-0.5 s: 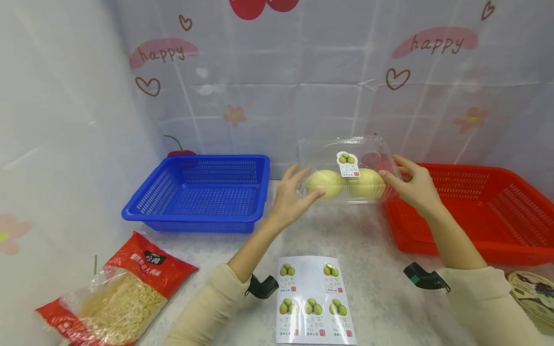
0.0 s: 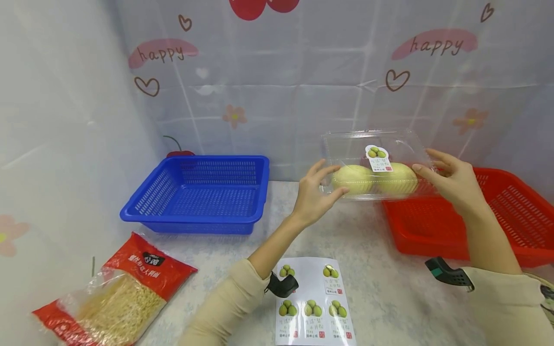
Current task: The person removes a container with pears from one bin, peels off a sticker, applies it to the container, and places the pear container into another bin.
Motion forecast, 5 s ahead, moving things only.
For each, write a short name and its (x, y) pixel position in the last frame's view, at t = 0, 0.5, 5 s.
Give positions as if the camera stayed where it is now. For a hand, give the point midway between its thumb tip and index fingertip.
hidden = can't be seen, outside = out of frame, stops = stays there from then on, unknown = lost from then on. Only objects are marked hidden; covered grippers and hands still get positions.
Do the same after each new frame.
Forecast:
clear plastic container of pears: (376, 168) (408, 168) hidden
left hand: (346, 178) (375, 177) unknown
right hand: (423, 158) (459, 161) unknown

